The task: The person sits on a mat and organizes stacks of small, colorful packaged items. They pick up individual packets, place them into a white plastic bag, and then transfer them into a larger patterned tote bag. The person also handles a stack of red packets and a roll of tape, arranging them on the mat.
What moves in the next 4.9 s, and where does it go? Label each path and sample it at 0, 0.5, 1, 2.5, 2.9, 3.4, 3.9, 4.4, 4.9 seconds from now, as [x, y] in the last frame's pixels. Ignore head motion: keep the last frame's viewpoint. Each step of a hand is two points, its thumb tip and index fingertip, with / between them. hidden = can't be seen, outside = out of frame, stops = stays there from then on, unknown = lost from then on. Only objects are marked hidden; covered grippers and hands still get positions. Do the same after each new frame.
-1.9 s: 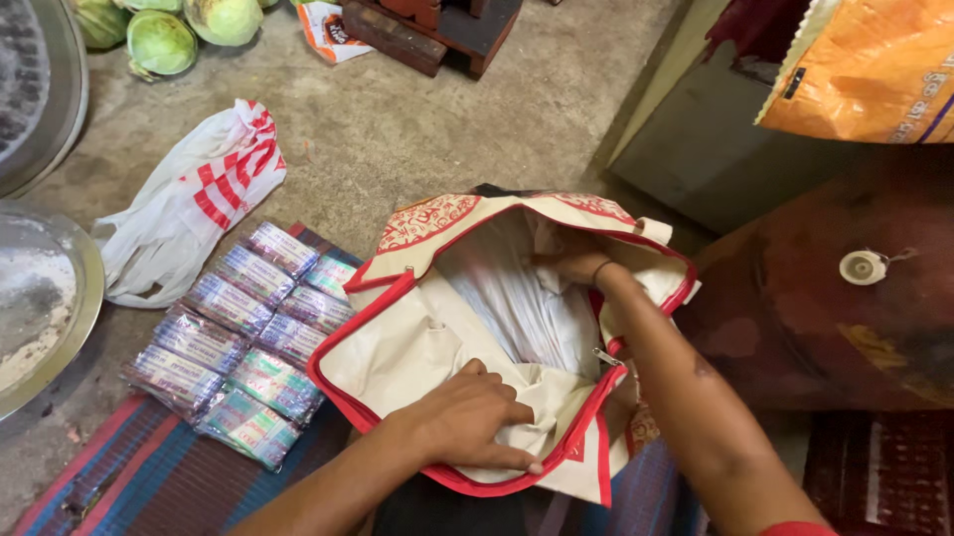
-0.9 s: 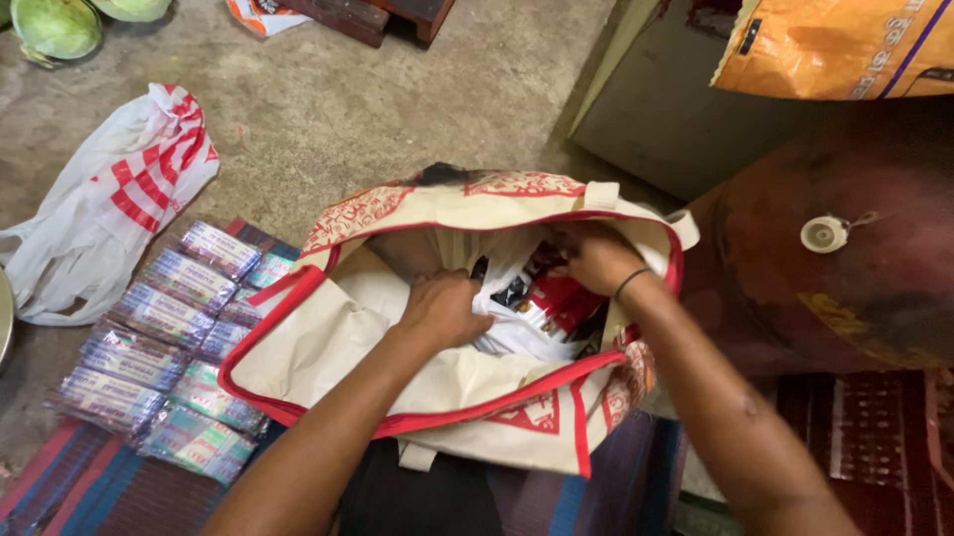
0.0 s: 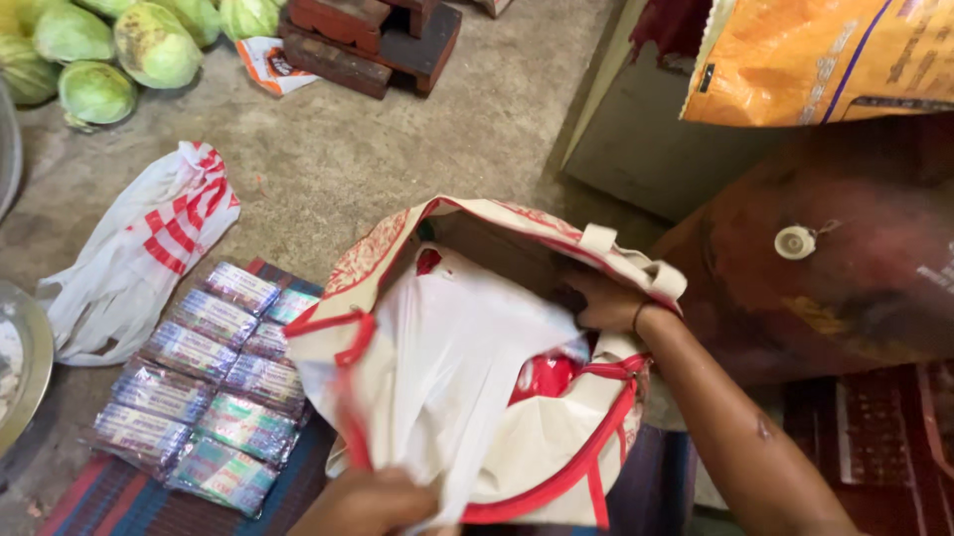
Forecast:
cream tote bag with red pattern: [484, 350] [472, 351] [461, 383] [457, 413] stops
filled white plastic bag: [470, 350] [482, 313] [498, 338] [507, 333] [584, 381] hidden hidden hidden hidden
left hand: [431, 504]/[453, 500] [436, 361]/[461, 353] [458, 294]/[466, 251] [402, 321]/[409, 357] outside/[468, 428] unknown
right hand: [585, 317]/[565, 287] [578, 295]/[580, 263] [549, 378]/[534, 300] [660, 267]/[662, 248] [841, 241]/[847, 198] outside unknown

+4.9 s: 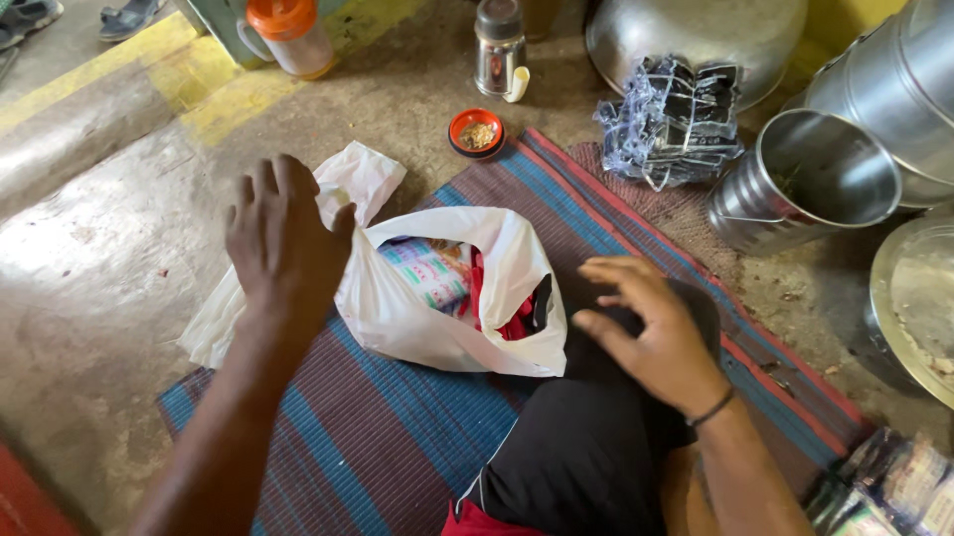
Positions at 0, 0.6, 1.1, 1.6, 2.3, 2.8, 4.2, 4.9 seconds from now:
filled white plastic bag: [447, 290] [437, 296] [457, 245] [458, 243] [475, 239] stops
stack of large red spice packets: hidden hidden hidden hidden [546, 143] [684, 221] [650, 245] [650, 245]
green and white striped packet: hidden hidden hidden hidden [582, 127] [795, 145] [776, 453] [820, 427]
left hand: [353, 209]/[311, 187] [438, 391]/[408, 298] [501, 302]/[475, 228] [530, 253]/[500, 193] [552, 156]/[554, 142] [740, 171]/[734, 165] [721, 454]/[775, 412] [790, 420]/[818, 415]
right hand: [580, 322]/[582, 272] [659, 301]/[665, 273] [591, 268]/[605, 231] [675, 277]/[676, 267] [839, 434]/[837, 430] [851, 455]/[845, 449] [750, 502]/[753, 494] [706, 501]/[697, 503]

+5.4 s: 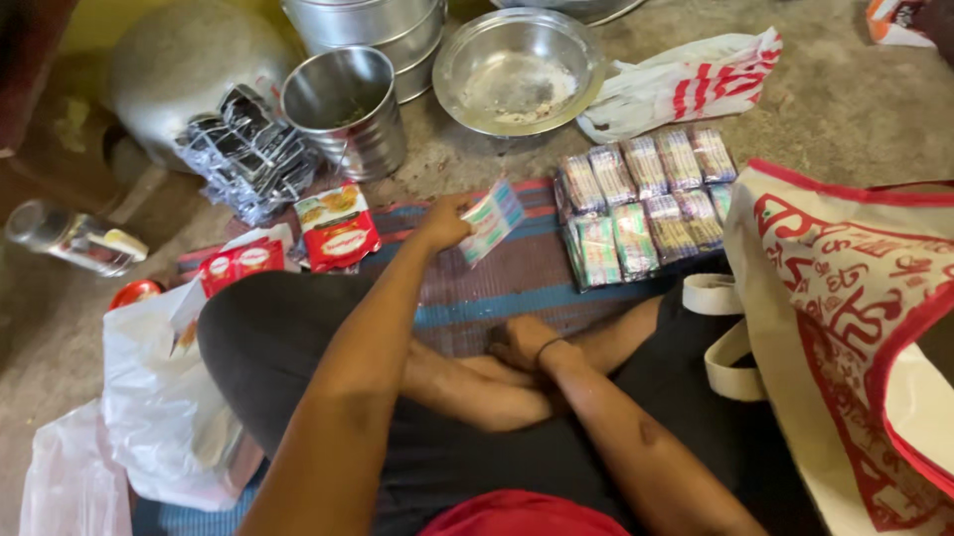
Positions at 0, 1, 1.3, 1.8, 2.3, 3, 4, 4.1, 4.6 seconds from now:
green and white striped packet: [490, 222] [444, 216] [461, 228] [459, 226] [458, 229] [445, 231] stops
left hand: [473, 228]/[475, 213] [429, 233]/[427, 209] [446, 236]/[447, 224] [434, 229]/[439, 221] [431, 230]/[437, 225] [439, 243]/[439, 227] stops
right hand: [490, 346]/[493, 341] [492, 229]/[495, 207] [504, 235]/[502, 228] [512, 231]/[506, 231] [508, 230]/[503, 231] [461, 267]/[456, 232] stops

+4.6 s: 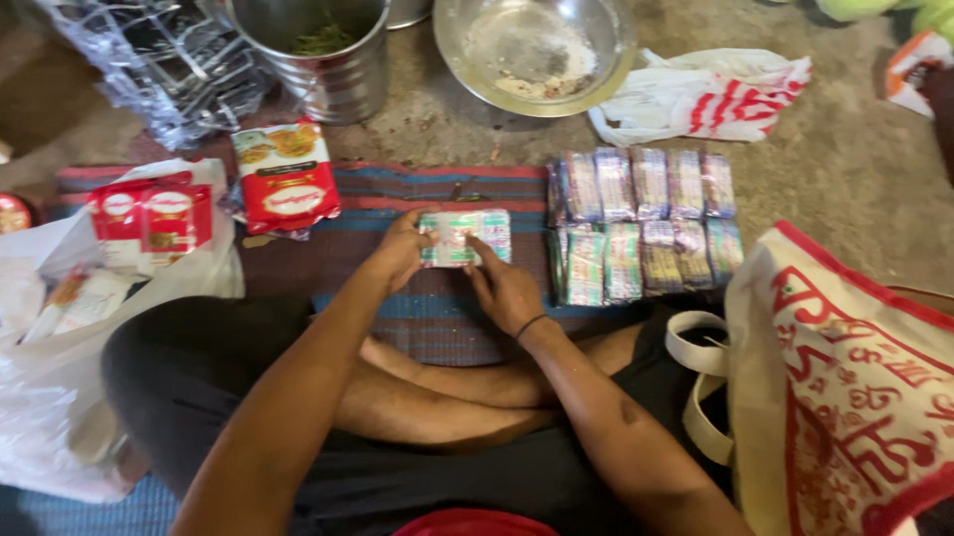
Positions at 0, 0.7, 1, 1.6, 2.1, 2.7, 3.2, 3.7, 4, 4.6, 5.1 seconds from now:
green and white striped packet: [584, 265] [584, 265] [575, 259] [552, 254] [466, 242] [462, 266] stops
left hand: [439, 237]/[442, 211] [436, 236]/[428, 207] [422, 229]/[409, 201] [432, 222]/[423, 201] [451, 243]/[456, 227] [446, 265]/[447, 247] stops
right hand: [469, 271]/[470, 236] [485, 267]/[487, 235] [573, 253]/[584, 222] [562, 246]/[566, 235] [509, 255]/[522, 216] [473, 308]/[459, 257] [474, 294]/[471, 255] [475, 297]/[469, 259] [475, 297]/[469, 260] [474, 301]/[458, 259] [474, 302]/[467, 259]

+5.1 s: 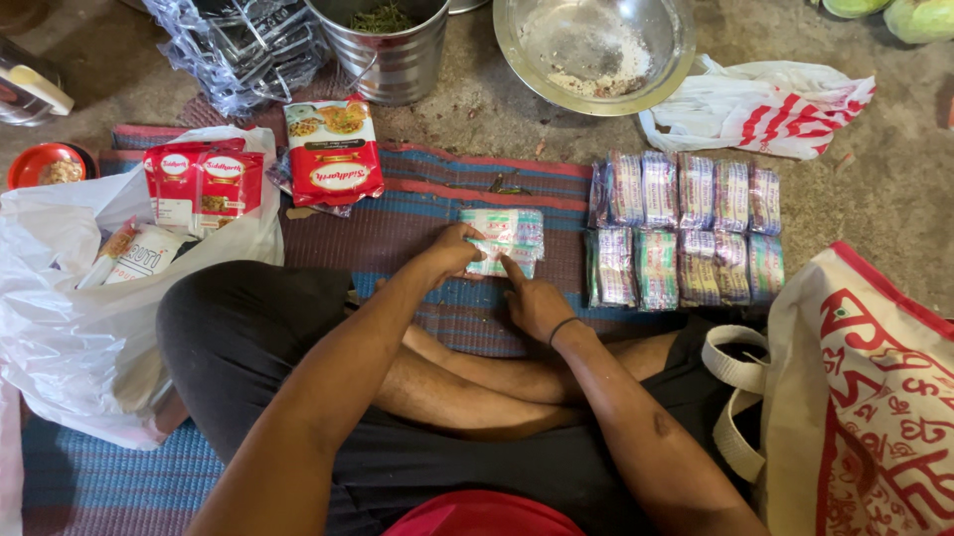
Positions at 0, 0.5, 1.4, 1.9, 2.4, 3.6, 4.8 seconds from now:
left hand: [483, 256]/[484, 241] [482, 257]/[486, 221] [480, 254]/[487, 224] [478, 256]/[483, 220] [477, 255]/[482, 217] [483, 254]/[493, 235] [481, 255]/[482, 232]

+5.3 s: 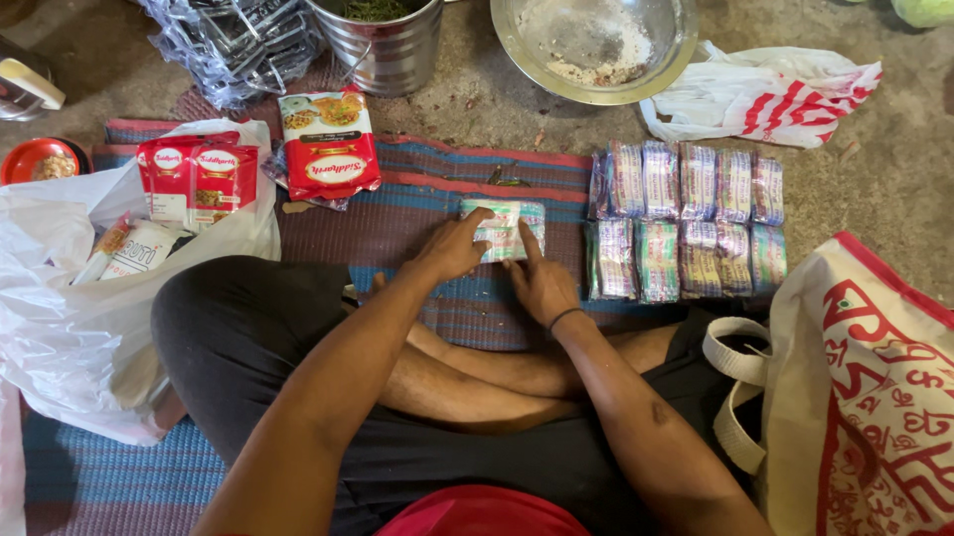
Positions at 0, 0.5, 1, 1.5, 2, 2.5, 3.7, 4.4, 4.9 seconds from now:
right hand: [509, 264]/[526, 219] [502, 270]/[513, 226] [522, 263]/[514, 230] [519, 271]/[510, 241] stops

